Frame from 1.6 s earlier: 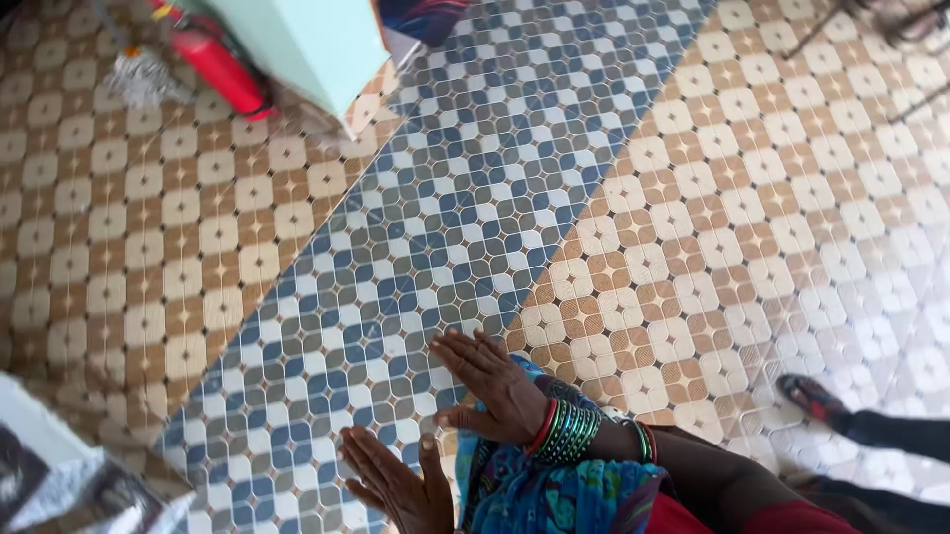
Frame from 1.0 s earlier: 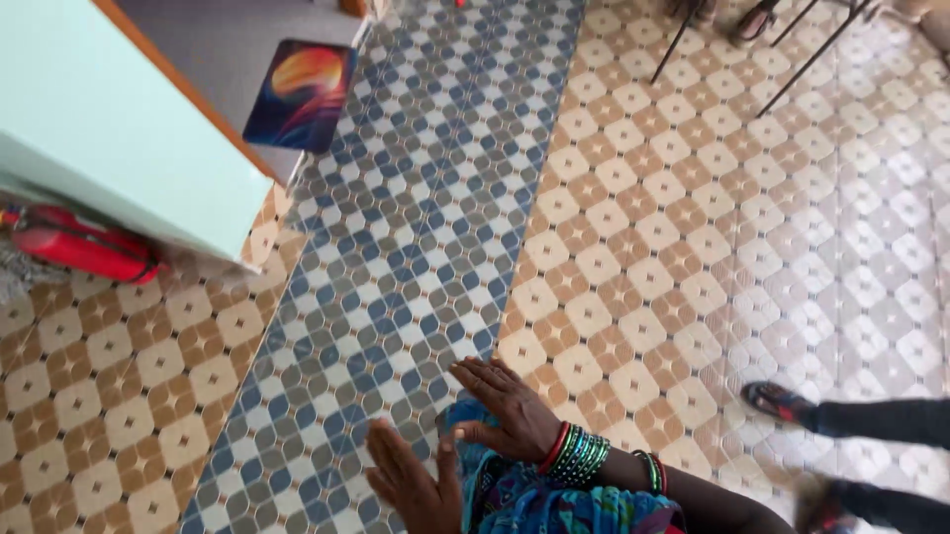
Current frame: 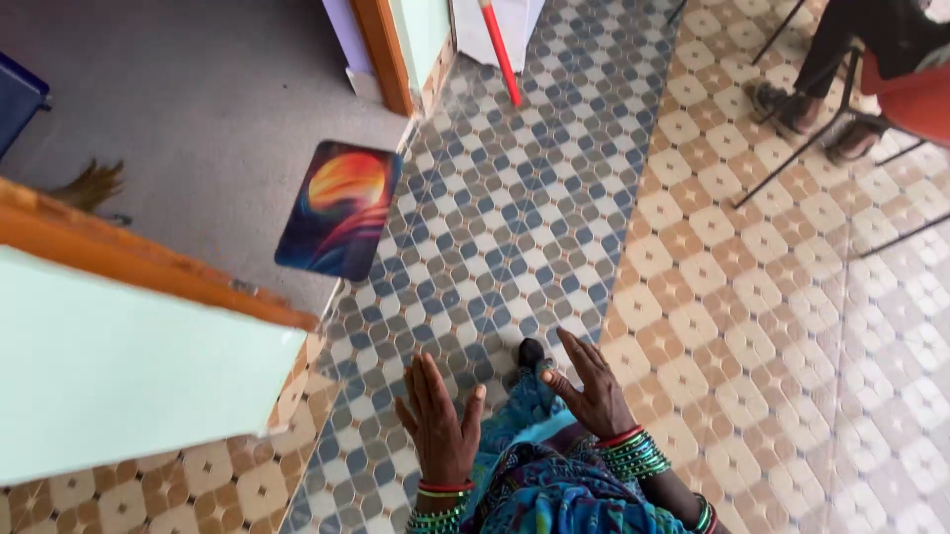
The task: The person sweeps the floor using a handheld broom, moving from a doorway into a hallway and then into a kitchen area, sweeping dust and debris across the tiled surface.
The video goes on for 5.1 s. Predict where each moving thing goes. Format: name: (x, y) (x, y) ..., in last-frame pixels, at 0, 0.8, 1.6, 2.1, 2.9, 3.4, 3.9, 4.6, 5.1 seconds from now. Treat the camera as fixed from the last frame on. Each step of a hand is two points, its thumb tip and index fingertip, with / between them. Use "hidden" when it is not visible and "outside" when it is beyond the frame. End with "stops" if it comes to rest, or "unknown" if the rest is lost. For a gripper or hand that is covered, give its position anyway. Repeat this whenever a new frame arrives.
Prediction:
grass broom with red handle: (496, 39) (496, 39) outside outside outside outside outside (287, 86) (343, 109)
left hand: (480, 388)/(424, 357) (482, 77)/(441, 64) outside outside outside (421, 2)/(385, 29) (398, 32)/(364, 29) (337, 55)/(326, 88) (334, 114)/(332, 106)
right hand: (546, 377)/(561, 329) (516, 45)/(526, 23) outside outside outside outside outside outside (454, 25)/(425, 41)

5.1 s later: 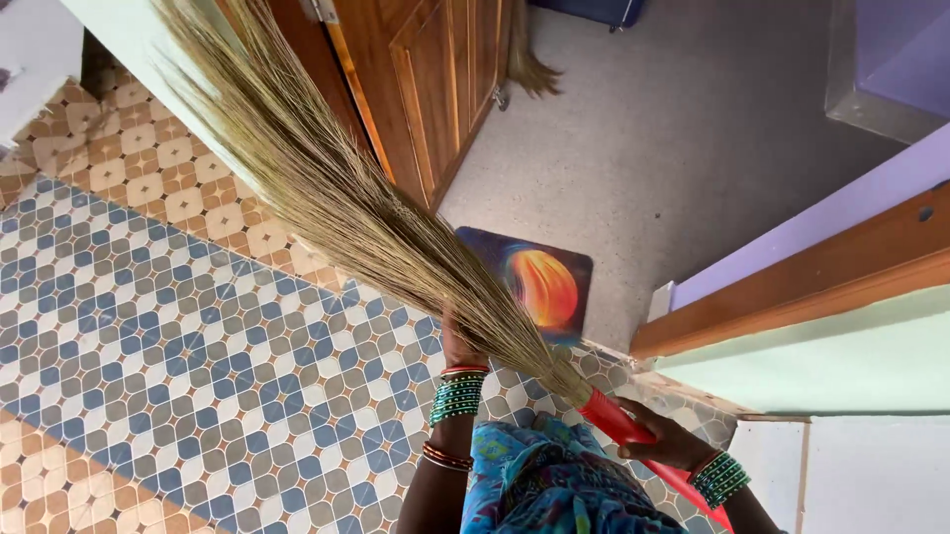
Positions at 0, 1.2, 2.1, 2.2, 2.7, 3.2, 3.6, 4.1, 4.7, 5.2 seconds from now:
grass broom with red handle: (475, 304) (680, 310) (710, 237) (695, 243) (714, 214) (650, 245) (649, 187) (729, 199) (673, 161) (754, 141)
left hand: (447, 298)/(473, 292) (680, 390)/(672, 400) (707, 339)/(695, 323) (685, 330)/(678, 322) (667, 286)/(663, 287) (615, 299)/(612, 302) (630, 281)/(613, 277) (688, 255)/(682, 256) (696, 238)/(686, 236) (732, 217)/(712, 219)
right hand: (621, 450)/(616, 400) (705, 418)/(702, 420) (690, 294)/(670, 302) (672, 293)/(656, 300) (661, 266)/(653, 274) (599, 287)/(601, 292) (616, 246)/(621, 245) (670, 250)/(677, 255) (661, 220)/(659, 220) (710, 197)/(714, 202)

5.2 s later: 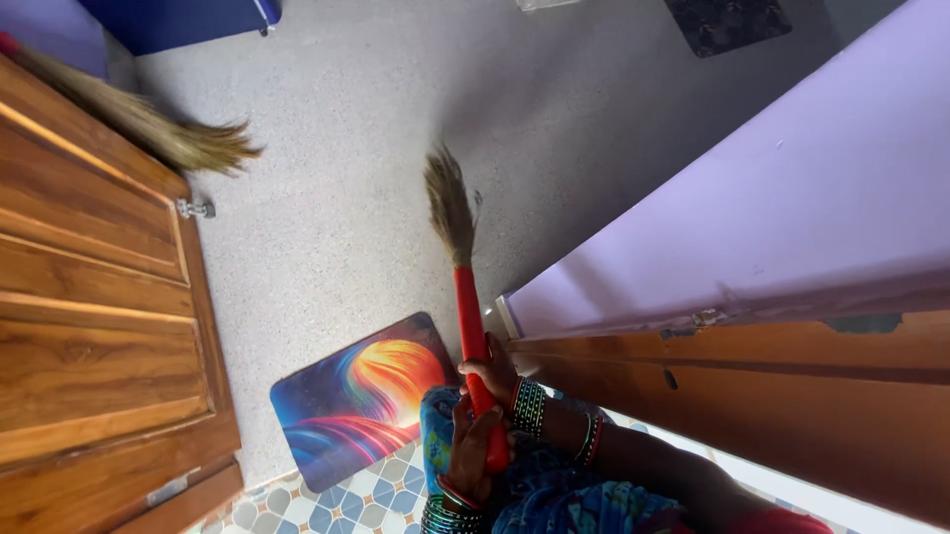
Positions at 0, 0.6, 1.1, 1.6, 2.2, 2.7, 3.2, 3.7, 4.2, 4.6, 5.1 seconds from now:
grass broom with red handle: (462, 263) (493, 218) (448, 159) (541, 178) (438, 171) (459, 124) (412, 194) (296, 282) (284, 269) (270, 405) (268, 458)
left hand: (495, 411)/(480, 390) (461, 294)/(468, 297) (440, 265)/(436, 261) (458, 258)/(458, 255) (418, 243)/(425, 250) (432, 230)/(432, 220) (432, 260)/(439, 264) (411, 296)/(416, 288) (416, 312)/(430, 297) (371, 408)/(391, 382) (434, 433)/(488, 436)
right hand: (462, 365)/(471, 345) (453, 277)/(466, 274) (420, 231)/(436, 229) (464, 225)/(486, 240) (403, 240)/(423, 237) (421, 214)/(446, 206) (414, 262)/(426, 259) (376, 314)/(365, 296) (383, 325)/(366, 286) (367, 431)/(347, 400) (406, 456)/(376, 416)

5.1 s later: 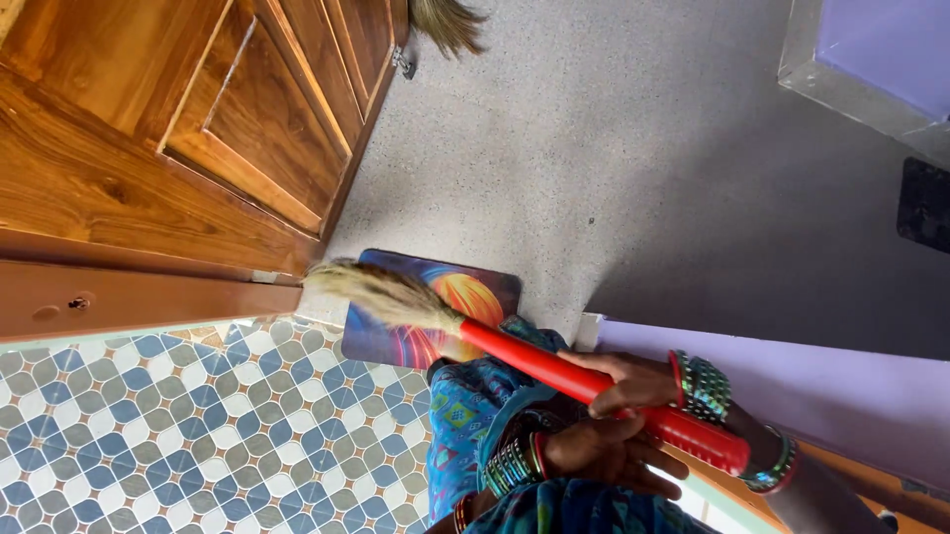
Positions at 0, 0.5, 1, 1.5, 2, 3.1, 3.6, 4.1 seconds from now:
grass broom with red handle: (457, 325) (427, 340) (442, 366) (406, 387) (477, 431) (521, 338) (454, 414) (614, 315)
left hand: (634, 409)/(671, 443) (539, 400)/(571, 414) (614, 473)/(650, 509) (493, 443)/(516, 427) (615, 506)/(656, 526) (533, 440)/(555, 440) (569, 488)/(585, 475) (622, 491)/(613, 474)
right hand: (594, 409)/(559, 355) (502, 403)/(491, 358) (566, 475)/(542, 407) (482, 455)/(464, 400) (595, 531)/(564, 460) (518, 424)/(519, 391) (542, 499)/(519, 441) (596, 452)/(602, 412)

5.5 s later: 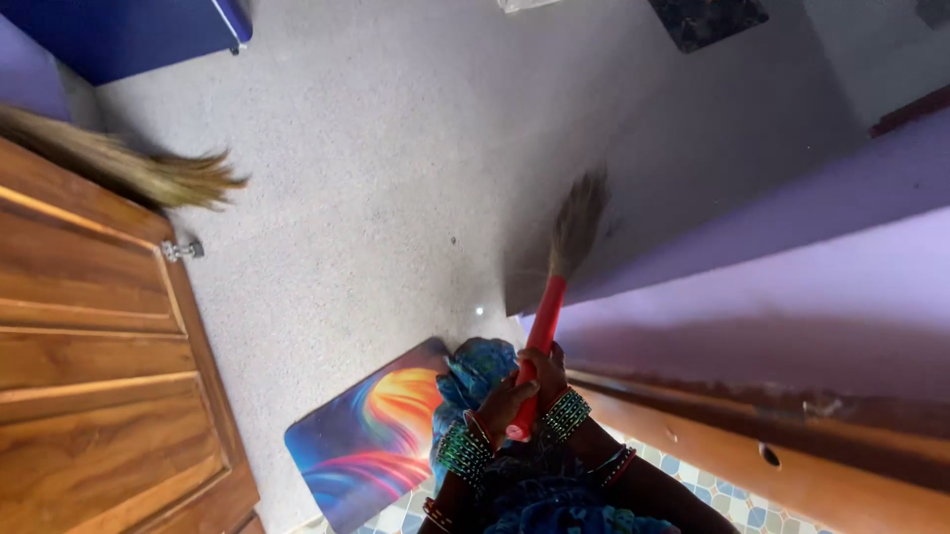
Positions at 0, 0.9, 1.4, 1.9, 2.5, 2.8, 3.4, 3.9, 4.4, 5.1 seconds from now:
grass broom with red handle: (558, 273) (511, 138) (556, 220) (501, 125) (594, 173) (559, 117) (481, 16) (631, 39) (618, 45) outside
left hand: (536, 380)/(542, 371) (490, 246)/(490, 243) (490, 250)/(494, 266) (479, 211)/(479, 215) (548, 229)/(548, 239) (530, 176)/(539, 190) (545, 101)/(531, 112) (577, 101)/(572, 115) (590, 90)/(596, 105) outside/(624, 2)
right hand: (519, 354)/(526, 345) (474, 225)/(500, 216) (495, 247)/(505, 254) (461, 206)/(477, 204) (548, 195)/(548, 205) (525, 161)/(535, 162) (501, 102)/(505, 84) (572, 82)/(582, 96) (581, 79)/(591, 89) outside

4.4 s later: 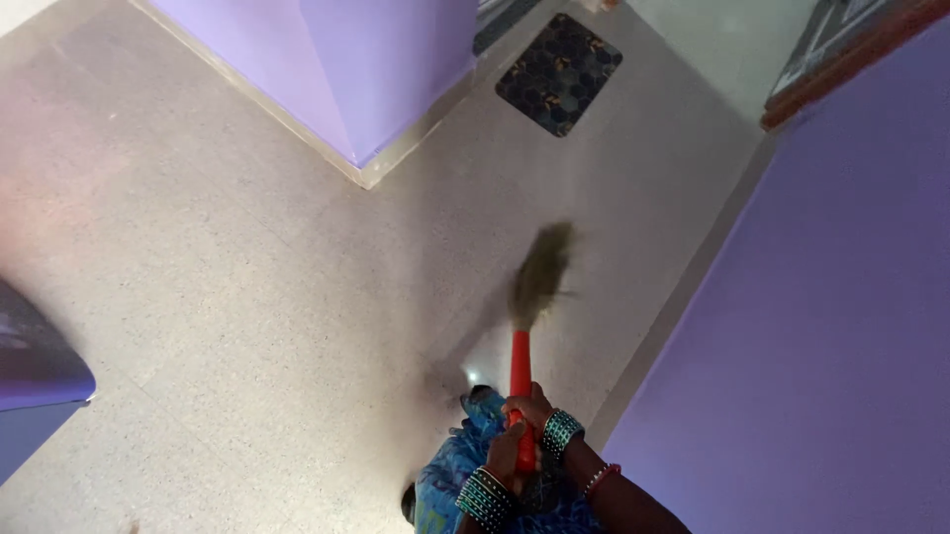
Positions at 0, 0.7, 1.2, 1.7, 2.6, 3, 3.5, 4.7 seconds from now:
grass broom with red handle: (521, 328) (404, 280) (579, 266) (588, 274) (469, 189) (393, 172) (272, 283) (176, 161)
left hand: (519, 418)/(532, 425) (537, 371)/(519, 359) (546, 392)/(541, 384) (552, 341)/(550, 353) (607, 242)/(630, 251) (475, 239)/(495, 240) (407, 265)/(428, 257) (316, 109)/(338, 111)
right hand: (503, 405)/(515, 386) (483, 371)/(473, 328) (531, 355)/(561, 342) (541, 324)/(567, 319) (562, 268)/(531, 228) (449, 238)/(438, 209) (373, 287)/(347, 272) (283, 135)/(258, 135)

